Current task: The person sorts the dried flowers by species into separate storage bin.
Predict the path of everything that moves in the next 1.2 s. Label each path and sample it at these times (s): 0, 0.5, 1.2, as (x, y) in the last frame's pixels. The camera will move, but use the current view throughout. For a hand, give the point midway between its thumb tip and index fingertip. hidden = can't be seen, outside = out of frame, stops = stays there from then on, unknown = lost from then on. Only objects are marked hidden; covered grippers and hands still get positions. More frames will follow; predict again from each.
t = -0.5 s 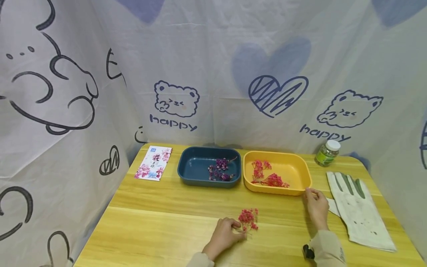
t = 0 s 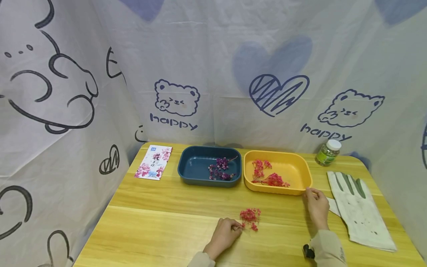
red dried flower sprig: (250, 219) (251, 208) (259, 172)
left hand: (240, 225) (241, 213) (250, 178)

